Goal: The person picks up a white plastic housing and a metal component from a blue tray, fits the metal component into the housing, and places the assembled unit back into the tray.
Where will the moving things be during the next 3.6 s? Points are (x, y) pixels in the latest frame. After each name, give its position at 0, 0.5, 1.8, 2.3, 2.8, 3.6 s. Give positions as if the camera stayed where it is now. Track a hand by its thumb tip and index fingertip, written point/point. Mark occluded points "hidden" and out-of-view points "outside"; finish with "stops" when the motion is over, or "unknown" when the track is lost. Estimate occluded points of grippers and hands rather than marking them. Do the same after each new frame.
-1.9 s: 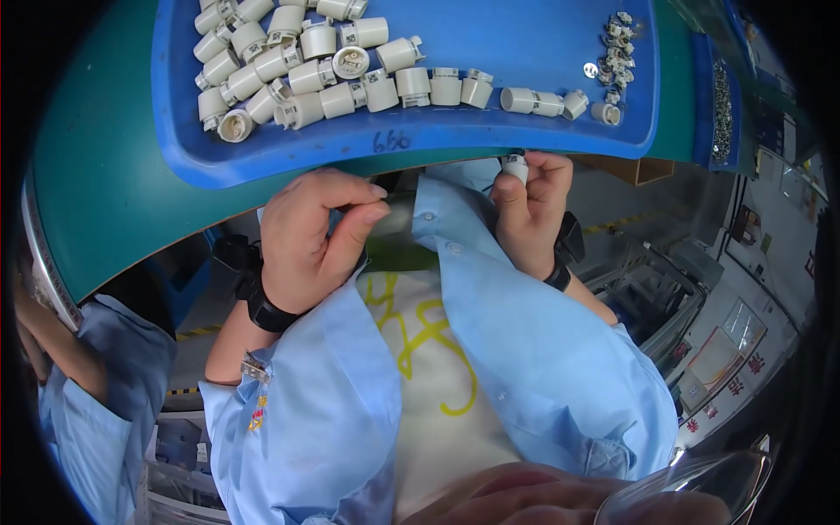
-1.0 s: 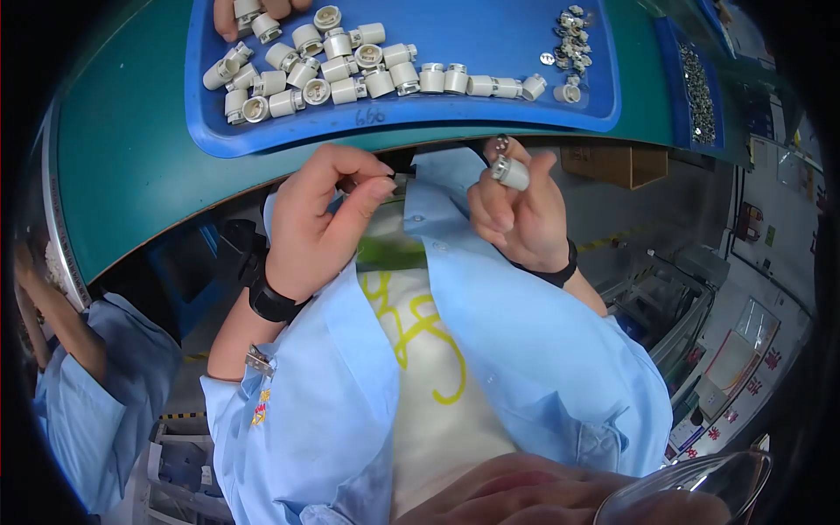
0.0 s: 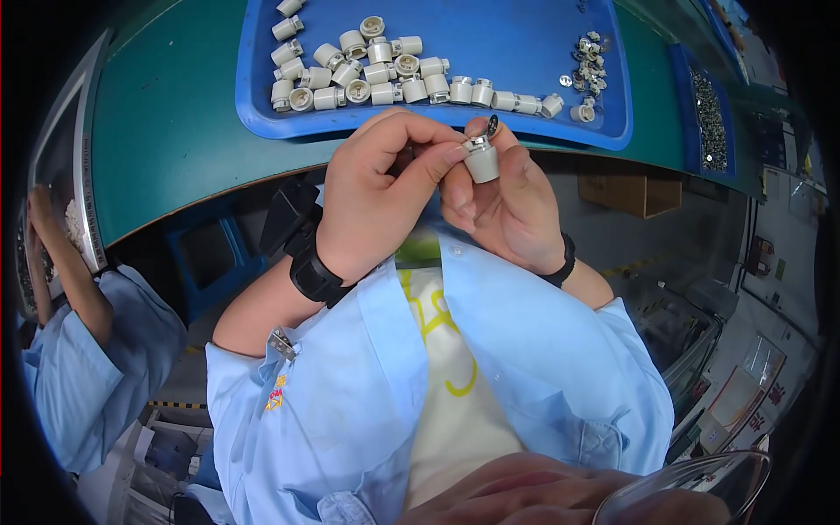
white housing with metal fitting: (482, 160) (476, 157) (474, 168) (476, 179) (479, 178) (488, 181)
left hand: (450, 153)/(452, 144) (452, 161)/(451, 143) (463, 165)/(473, 174) (464, 179)/(473, 187) (464, 178)/(475, 184) (467, 185)/(475, 184)
right hand: (535, 141)/(465, 126) (525, 141)/(472, 122) (458, 178)/(484, 168) (455, 188)/(483, 173) (459, 187)/(489, 179) (495, 196)/(485, 168)

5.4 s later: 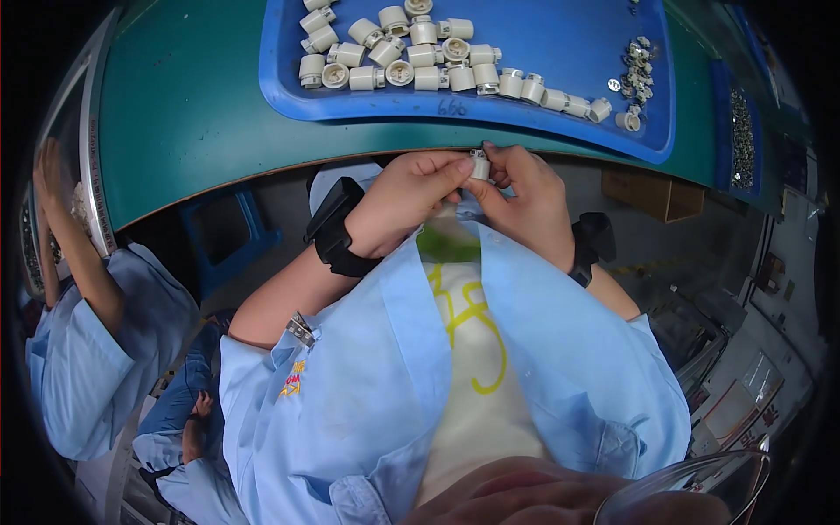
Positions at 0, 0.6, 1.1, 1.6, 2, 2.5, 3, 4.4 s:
white housing with metal fitting: (480, 167) (489, 179) (491, 183) (492, 179) (501, 187) (550, 188) (550, 187) outside
left hand: (468, 165)/(481, 170) (474, 175)/(484, 176) (486, 173)/(501, 173) (478, 176)/(490, 179) (477, 187)/(485, 182) (525, 194)/(515, 163) (524, 199)/(511, 158) (336, 51)/(330, 27)
right hand: (468, 183)/(490, 159) (473, 188)/(494, 160) (472, 199)/(502, 184) (472, 195)/(497, 176) (498, 212)/(501, 164) (560, 239)/(545, 145) (571, 243)/(533, 133) outside

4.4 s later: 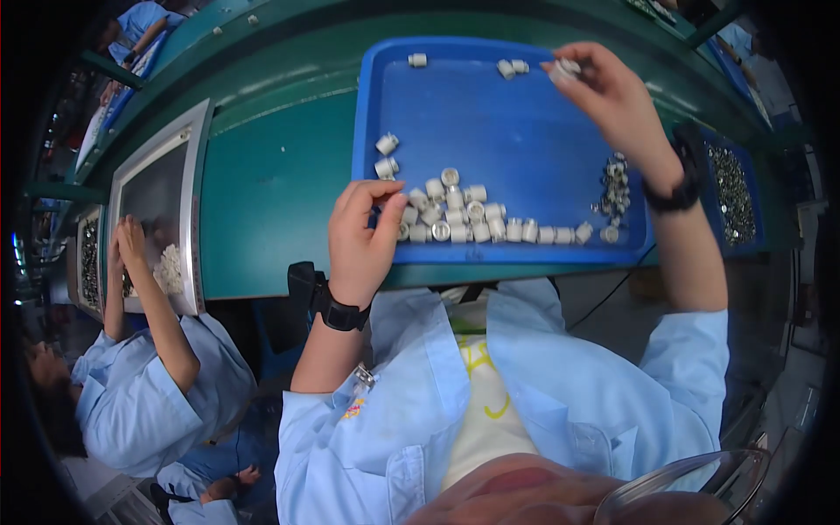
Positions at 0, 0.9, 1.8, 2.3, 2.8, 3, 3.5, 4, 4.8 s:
white cylindrical housing: (505, 68) (505, 68) (518, 109) (502, 213) (486, 221) (497, 225) (511, 234) (511, 240) (499, 246)
small metal component with disc: hidden hidden hidden hidden (616, 156) (616, 185) (563, 228) (538, 243) (532, 246)
left hand: (403, 205)/(398, 187) (386, 188)/(380, 159) (477, 210)/(476, 191) (511, 225)/(512, 193) (500, 234)/(496, 206) (506, 237)/(501, 207) (518, 249)/(520, 217) (524, 249)/(529, 228) (521, 252)/(525, 232)
right hand: (556, 85)/(554, 61) outside (523, 129)/(521, 104) (604, 176)/(606, 156) (616, 164)/(611, 148) (621, 191)/(607, 168) (568, 244)/(567, 214) (544, 255)/(549, 234) (545, 256)/(543, 244)

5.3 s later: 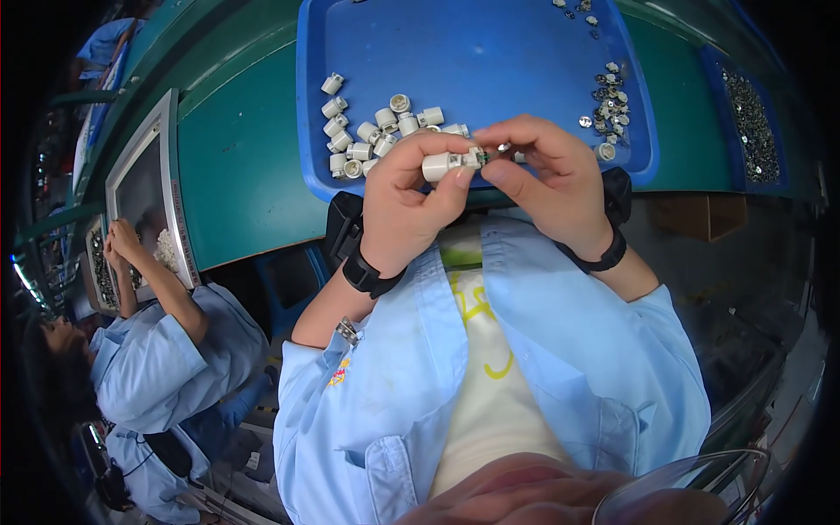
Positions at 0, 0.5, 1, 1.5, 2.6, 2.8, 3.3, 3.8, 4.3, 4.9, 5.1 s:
white cylindrical housing: (440, 167) (446, 149) (456, 154) (463, 161) (460, 183) (456, 175) (451, 176) (456, 172) (455, 161) (460, 168) (462, 174)
small metal component with disc: (476, 157) (495, 143) (503, 147) (487, 145) (484, 190) (486, 178) stops
left hand: (467, 170)/(469, 144) (469, 166)/(458, 126) (461, 170)/(457, 134) (482, 169)/(480, 138) (475, 198)/(483, 177) (475, 188)/(481, 166) (471, 177)/(482, 162) (449, 172)/(462, 156) (464, 174)/(463, 139) (469, 196)/(461, 152) (469, 198)/(464, 158)
right hand: (498, 170)/(486, 140) (508, 160)/(499, 128) (512, 160)/(501, 132) (504, 160)/(496, 135) (493, 184)/(482, 168) (495, 183)/(482, 163) (492, 187)/(480, 154) (495, 184)/(493, 155) (495, 185)/(494, 155) stops

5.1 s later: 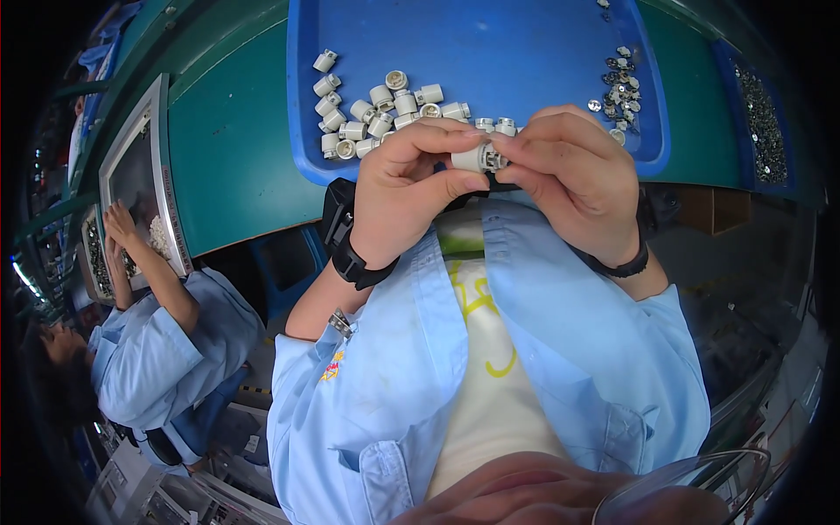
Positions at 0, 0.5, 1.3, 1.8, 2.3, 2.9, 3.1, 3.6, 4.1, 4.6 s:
white cylindrical housing: (470, 159) (470, 165) (465, 163) (471, 172) (476, 181) (484, 198) (484, 200) (485, 181) (537, 26) hidden
small metal component with disc: (496, 159) (496, 165) (489, 162) (494, 172) (499, 179) (501, 194) (500, 196) (509, 179) (566, 29) hidden
left hand: (476, 186)/(472, 141) (476, 193)/(474, 147) (464, 185)/(468, 148) (482, 195)/(476, 155) (480, 204)/(480, 165) (493, 215)/(488, 188) (492, 216)/(487, 192) (488, 205)/(466, 167) (433, 160)/(410, 125) (427, 141)/(418, 118)
right hand: (509, 179)/(503, 143) (506, 182)/(510, 153) (504, 176)/(507, 152) (511, 182)/(513, 162) (513, 194)/(512, 171) (507, 198)/(509, 175) (511, 203)/(513, 177) (503, 215)/(497, 157) (553, 42)/(542, 1) outside

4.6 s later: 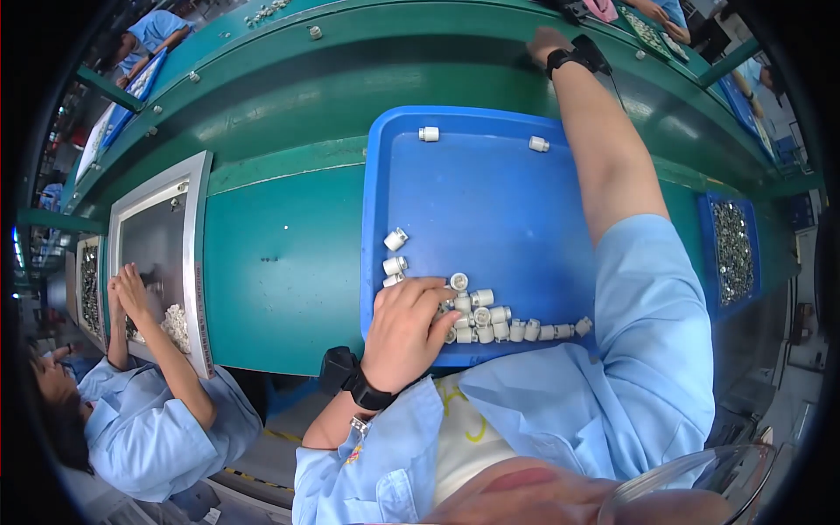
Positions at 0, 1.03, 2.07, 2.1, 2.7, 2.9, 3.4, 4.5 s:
white cylindrical housing: (538, 144) (515, 326) (518, 351) (519, 352) (510, 369) (507, 365) (505, 366) (492, 357)
small metal component with disc: hidden hidden (591, 294) (586, 302) (537, 353) (530, 345) (534, 336) (513, 353)
left hand: (453, 316)/(448, 298) (497, 329)/(494, 304) (515, 342)/(519, 319) (516, 343)/(520, 321) (531, 358)/(534, 340) (526, 354)/(529, 333) (519, 349)/(528, 323) (504, 339)/(510, 326)
right hand: (523, 41)/(536, 36) (520, 318)/(513, 292) (612, 279)/(608, 272) (605, 287)/(603, 279) (550, 358)/(564, 357) (548, 358)/(558, 358) (548, 350)/(549, 339) (524, 354)/(522, 341)

